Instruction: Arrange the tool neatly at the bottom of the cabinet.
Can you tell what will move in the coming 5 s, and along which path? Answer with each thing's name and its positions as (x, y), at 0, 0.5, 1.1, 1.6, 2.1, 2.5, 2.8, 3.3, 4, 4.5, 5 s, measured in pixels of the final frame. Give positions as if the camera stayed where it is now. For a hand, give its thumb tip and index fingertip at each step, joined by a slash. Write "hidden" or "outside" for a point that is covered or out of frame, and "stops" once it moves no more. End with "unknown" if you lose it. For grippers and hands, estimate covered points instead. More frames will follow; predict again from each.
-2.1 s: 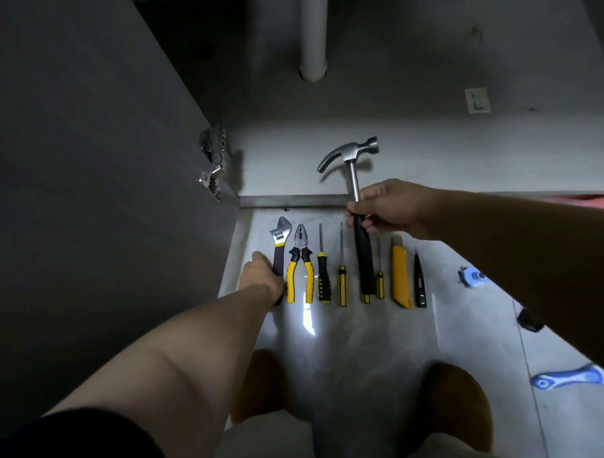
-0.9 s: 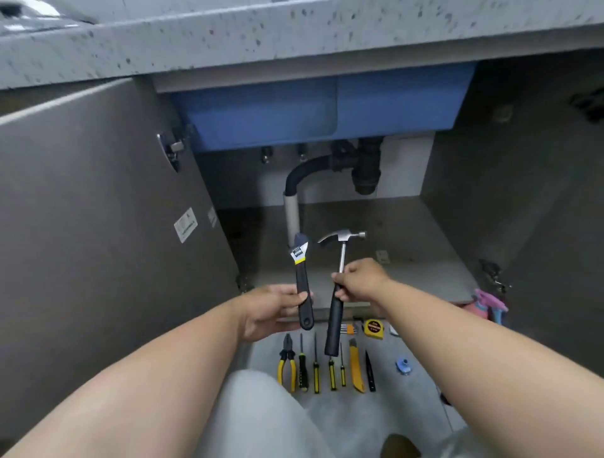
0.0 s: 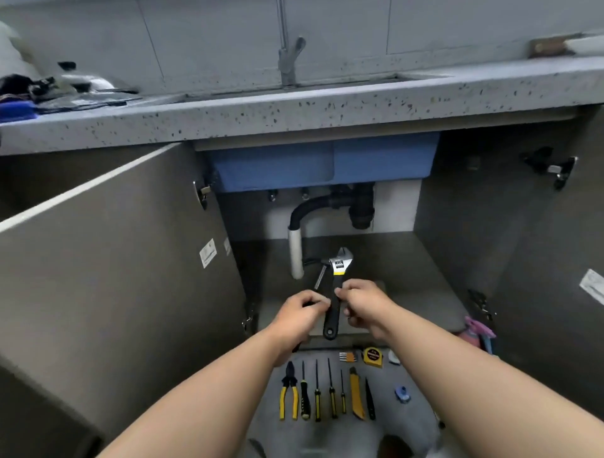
black-handled claw hammer: (315, 293) (274, 311) (267, 305) (265, 300) (263, 302) stops
adjustable wrench: (336, 293) (321, 310) (311, 314) (316, 319) (319, 322) (318, 323) (318, 323) (298, 318) (275, 308) stops
left hand: (328, 303)/(331, 307) (275, 322)/(273, 319) (268, 310)/(265, 300) (266, 309)/(267, 297) (266, 311)/(264, 296) (263, 311)/(261, 295) (265, 310)/(263, 296) (302, 314)/(303, 314) (275, 316)/(277, 299) (275, 311)/(278, 309) (272, 318)/(277, 305)
right hand: (338, 291)/(344, 298) (328, 312)/(325, 311) (312, 316)/(310, 317) (317, 321)/(315, 320) (319, 324)/(317, 323) (318, 325)/(317, 323) (318, 325)/(316, 323) (302, 322)/(297, 319) (307, 340)/(312, 313) (305, 346)/(311, 315) (306, 345)/(311, 314)

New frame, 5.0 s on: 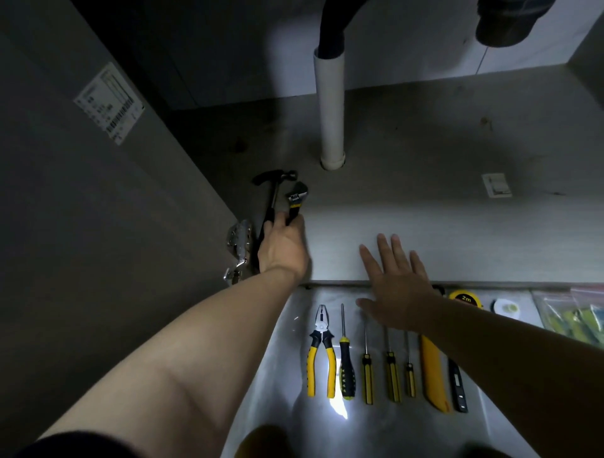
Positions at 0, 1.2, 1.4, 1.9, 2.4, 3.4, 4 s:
yellow-handled pliers: (321, 348) (319, 350) (325, 352) (319, 236) (318, 219) (320, 222) (316, 218)
screwdriver with black dotted grip: (344, 350) (347, 350) (349, 346) (379, 257) (352, 227) (349, 231) (341, 224)
left hand: (291, 246)/(300, 221) (334, 400)/(333, 350) (331, 409)/(335, 359) (342, 290)/(340, 241) (324, 241)/(323, 224) (332, 258)/(334, 226) (323, 252)/(330, 223)
right hand: (354, 297)/(363, 241) (341, 390)/(332, 364) (360, 390)/(348, 371) (384, 304)/(371, 285) (350, 257)/(343, 241) (346, 262)/(343, 232) (335, 248)/(343, 233)

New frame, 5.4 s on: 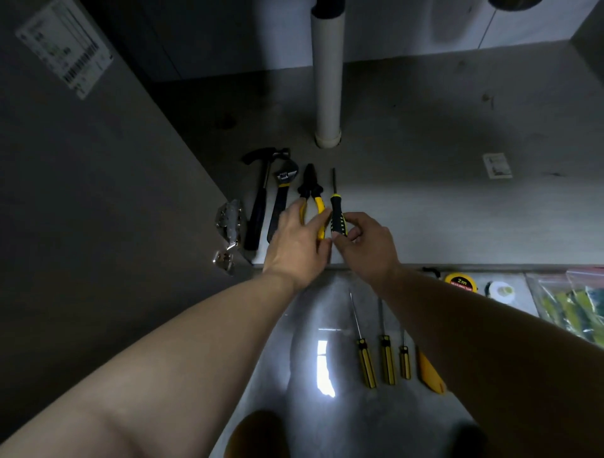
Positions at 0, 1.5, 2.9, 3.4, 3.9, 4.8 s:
long yellow striped screwdriver: (361, 340) (363, 339) (355, 198) (355, 200) (350, 198) (347, 196)
long yellow striped screwdriver: (384, 336) (384, 338) (382, 205) (376, 201) (368, 198) (367, 197)
yellow utility knife: (427, 364) (427, 364) (427, 364) (427, 364) (427, 364) (438, 351)
left hand: (327, 235)/(326, 204) (369, 386)/(374, 350) (371, 230)/(364, 212) (364, 235)/(355, 206) (357, 233)/(351, 201) (398, 374)/(413, 348)
right hand: (335, 231)/(341, 216) (381, 373)/(374, 353) (380, 241)/(376, 212) (373, 233)/(383, 206) (366, 229)/(375, 202) (442, 367)/(429, 338)

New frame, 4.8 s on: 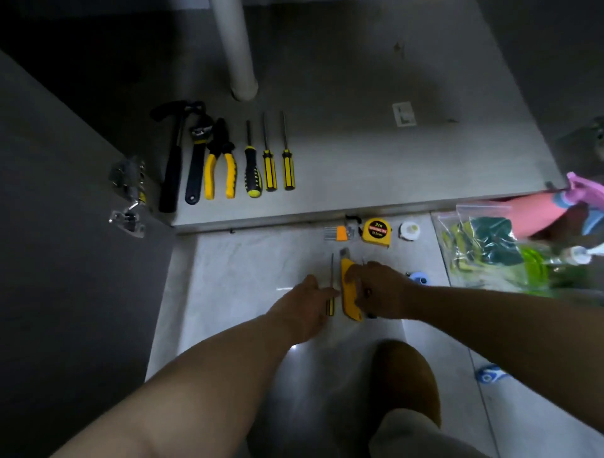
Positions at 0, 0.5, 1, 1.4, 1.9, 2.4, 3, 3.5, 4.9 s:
small yellow striped screwdriver: (331, 286) (311, 299) (292, 211) (307, 161) (304, 157) stops
yellow utility knife: (349, 285) (344, 288) (347, 219) (330, 157) (331, 158) (326, 159) stops
black voltage tester pen: (367, 290) (367, 290) (367, 290) (367, 290) (367, 290) (367, 290) (367, 290) (367, 290) (365, 154)
hex key set in orange holder: (340, 233) (340, 233) (340, 233) (340, 233) (340, 233) (340, 233) (340, 233) (340, 233) (313, 256)
left hand: (323, 312)/(337, 289) (311, 327)/(317, 307) (301, 235)/(300, 211) (318, 185)/(316, 165) (310, 179)/(310, 159) (294, 192)/(291, 141) (293, 186)/(288, 149) (334, 240)/(332, 234) (315, 256)/(316, 252)
right hand: (358, 300)/(349, 278) (345, 321)/(336, 297) (341, 262)/(336, 240) (323, 179)/(321, 166) (326, 184)/(338, 163) (317, 185)/(334, 160) (321, 182)/(332, 162) (364, 258)/(371, 262) (364, 164)/(370, 169)

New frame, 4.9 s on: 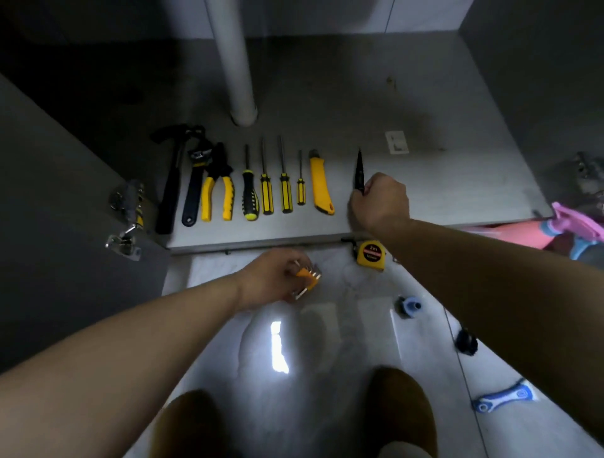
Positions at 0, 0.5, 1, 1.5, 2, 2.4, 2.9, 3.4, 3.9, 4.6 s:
black voltage tester pen: (359, 178) (341, 187) stops
hex key set in orange holder: (308, 279) (304, 222) (325, 159) (333, 136) stops
yellow tape measure: (371, 254) (371, 254) (371, 254) (371, 254) (371, 254) (367, 251) (345, 288) (355, 262) (368, 151) (365, 151)
left hand: (309, 279)/(311, 274) (297, 231)/(299, 215) (281, 204)/(284, 192) (279, 229)/(287, 221) (282, 248)/(293, 223) (279, 265)/(294, 224) (309, 285)/(317, 267) (327, 256)/(330, 256) (300, 277)/(303, 226) (307, 282)/(301, 222)
right hand: (358, 188)/(364, 192) (343, 193)/(355, 197) (337, 158)/(334, 162) (339, 130)/(341, 140) (356, 203)/(351, 215) (370, 278)/(356, 243) (343, 305)/(348, 273) (352, 284)/(355, 245) (360, 155)/(378, 137) (405, 299)/(404, 284)

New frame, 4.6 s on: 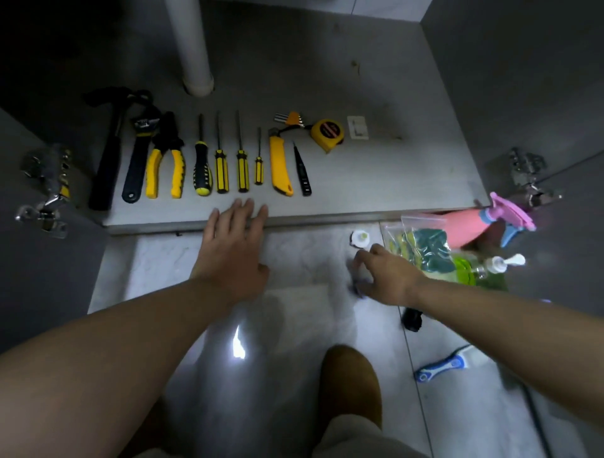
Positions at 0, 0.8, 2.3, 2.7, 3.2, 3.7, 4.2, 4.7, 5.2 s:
yellow tape measure: (327, 134) (327, 134) (327, 134) (321, 131) (323, 126) (319, 119) stops
small white round fitting: (360, 239) (360, 239) (308, 160) (302, 149) stops
small blue round fitting: (360, 287) (271, 259) (268, 204) (268, 206) (269, 208) (276, 214) (324, 191) (322, 163) (321, 174)
left hand: (262, 265)/(259, 204) (279, 275)/(275, 245) (279, 216)/(275, 193) (278, 219)/(273, 196) (278, 221)/(274, 196) (284, 229)/(281, 206) (288, 230)/(278, 206) (286, 230)/(280, 210) (277, 231)/(278, 219)
right hand: (359, 282)/(359, 268) (281, 262)/(289, 246) (323, 159)/(328, 156) (325, 137)/(317, 131) (322, 142)/(322, 125) (277, 212)/(273, 201) (323, 187)/(325, 163) (325, 159)/(323, 149) (349, 182)/(349, 168)

